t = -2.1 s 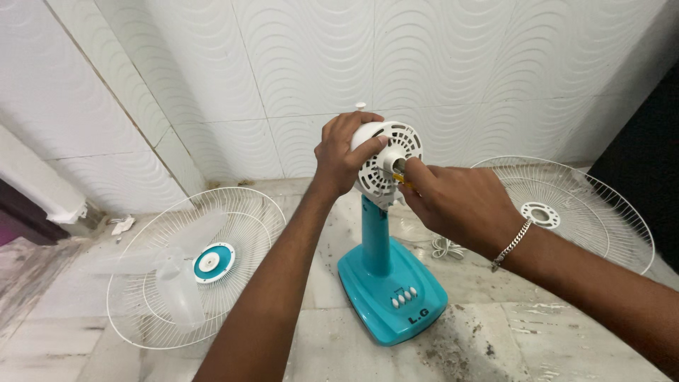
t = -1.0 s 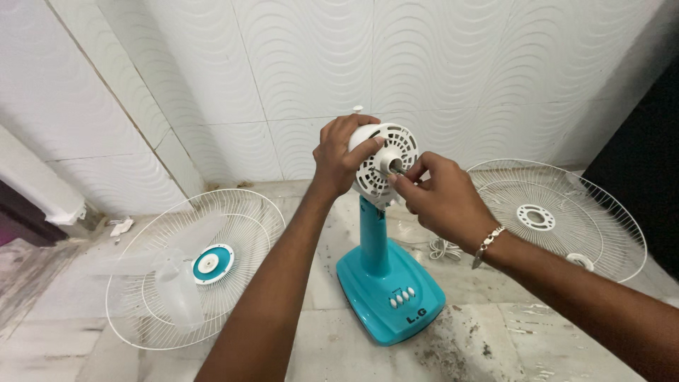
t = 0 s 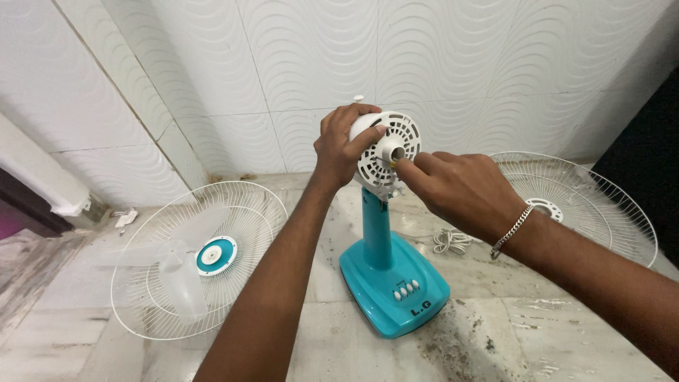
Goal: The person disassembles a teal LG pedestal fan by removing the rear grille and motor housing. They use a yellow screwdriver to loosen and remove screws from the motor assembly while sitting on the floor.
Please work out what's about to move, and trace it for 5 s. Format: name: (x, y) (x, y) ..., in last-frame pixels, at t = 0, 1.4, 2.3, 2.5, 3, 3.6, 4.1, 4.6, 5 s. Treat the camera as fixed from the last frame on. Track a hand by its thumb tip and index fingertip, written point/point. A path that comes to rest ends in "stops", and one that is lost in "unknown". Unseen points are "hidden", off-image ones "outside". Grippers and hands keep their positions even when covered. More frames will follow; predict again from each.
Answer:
yellow screwdriver: (394, 166) (394, 158) (395, 156) (394, 157) (396, 156) hidden hidden (454, 147) (524, 226)
right hand: (419, 180)/(408, 167) (428, 166)/(399, 153) (427, 167)/(405, 157) (425, 168)/(403, 159) (424, 166)/(405, 158) (407, 176)/(403, 162) (390, 156)/(407, 175) (472, 156)/(473, 167) (531, 241)/(532, 237)

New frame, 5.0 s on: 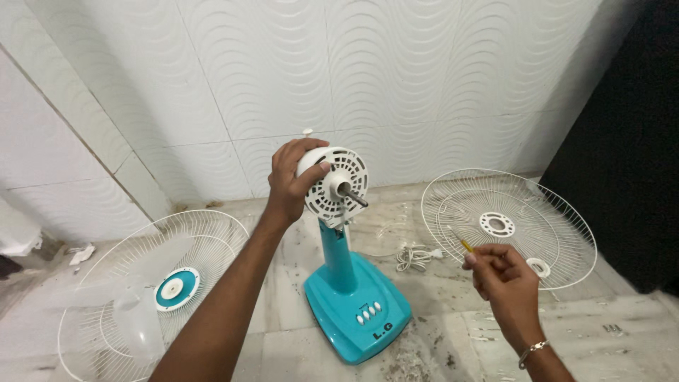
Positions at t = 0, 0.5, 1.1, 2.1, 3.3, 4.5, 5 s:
yellow screwdriver: (466, 245) (487, 280) (484, 282) (478, 301) (483, 321) stops
left hand: (325, 166)/(325, 150) (323, 173)/(325, 150) (332, 185)/(335, 156) stops
right hand: (474, 259)/(475, 254) (484, 294)/(489, 291) (479, 290)/(483, 289) (480, 312)/(485, 305) (578, 298)/(581, 299) (597, 309)/(602, 311) (532, 226)/(534, 223)

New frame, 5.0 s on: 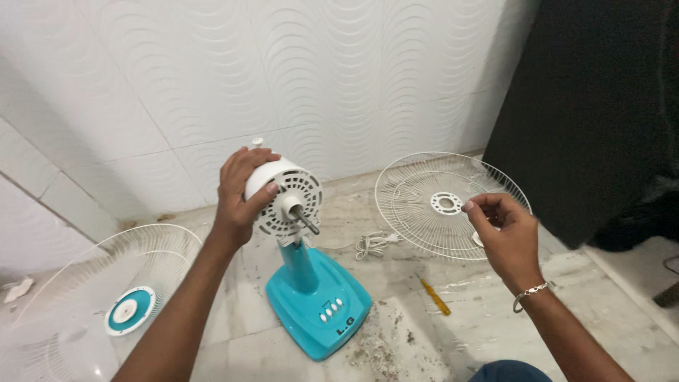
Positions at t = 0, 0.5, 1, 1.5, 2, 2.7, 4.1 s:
small metal screw: (465, 207) (355, 200) (299, 185) (286, 177) (282, 177) (283, 174) (281, 181)
left hand: (274, 188)/(274, 159) (268, 185)/(274, 159) (262, 180)/(271, 155) (261, 175)/(269, 155) (268, 173)/(272, 154) (273, 173)/(274, 155) (268, 176)/(272, 158)
right hand: (468, 209)/(470, 205) (358, 206)/(359, 196) (302, 194)/(301, 185) (289, 183)/(290, 176) (287, 185)/(289, 174) (284, 179)/(291, 177) (289, 191)/(287, 182)

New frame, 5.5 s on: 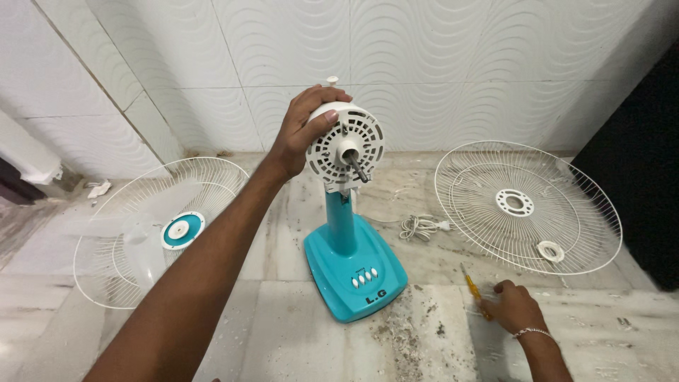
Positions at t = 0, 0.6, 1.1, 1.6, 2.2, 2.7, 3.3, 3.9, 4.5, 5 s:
yellow screwdriver: (475, 292) (457, 274) (458, 223) (372, 137) (339, 144) (331, 140) (321, 140) (313, 135) (321, 130) (335, 140)
right hand: (478, 302)/(497, 293) (465, 292)/(471, 285) (473, 253)/(474, 229) (411, 166)/(414, 152) (373, 165)/(379, 152) (373, 164)/(381, 153) (366, 164)/(376, 156) (367, 167)/(377, 155) (374, 146)/(380, 162) (394, 148)/(394, 167)

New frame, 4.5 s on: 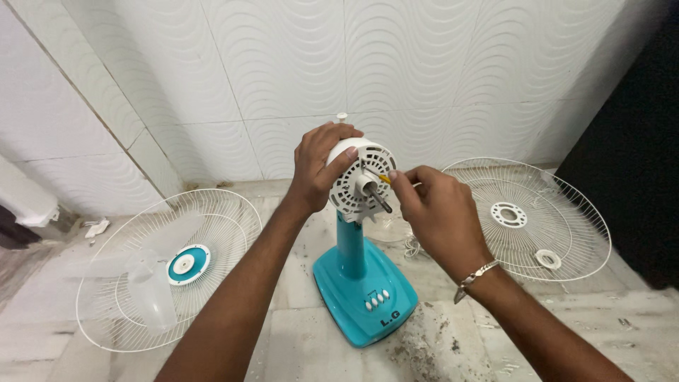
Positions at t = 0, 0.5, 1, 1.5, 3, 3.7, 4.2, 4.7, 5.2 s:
yellow screwdriver: (386, 179) (405, 190) (403, 192) (400, 191) (397, 183) (395, 183) (390, 179) (385, 177) (381, 175)
right hand: (393, 176)/(398, 190) (411, 176)/(411, 193) (397, 204)/(404, 184) (394, 198)/(399, 182) (402, 169)/(389, 190) (392, 197)/(397, 180) (391, 193)/(395, 179) (386, 189)/(400, 192) (378, 184)/(399, 197)

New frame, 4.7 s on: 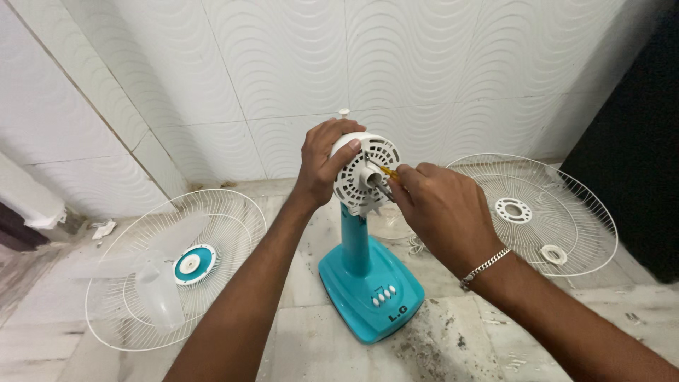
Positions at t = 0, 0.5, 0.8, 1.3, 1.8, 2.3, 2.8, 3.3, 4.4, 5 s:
yellow screwdriver: (390, 173) (386, 171) (385, 168) (401, 178) (407, 182) (402, 181) (388, 166) (392, 170) (387, 167) (379, 160)
right hand: (391, 185)/(405, 187) (383, 180)/(404, 192) (388, 169)/(404, 199) (399, 167)/(400, 187) (402, 186)/(413, 184) (392, 183)/(409, 182) (394, 164)/(403, 168) (402, 169)/(396, 186) (383, 174)/(403, 173) (383, 159)/(399, 175)

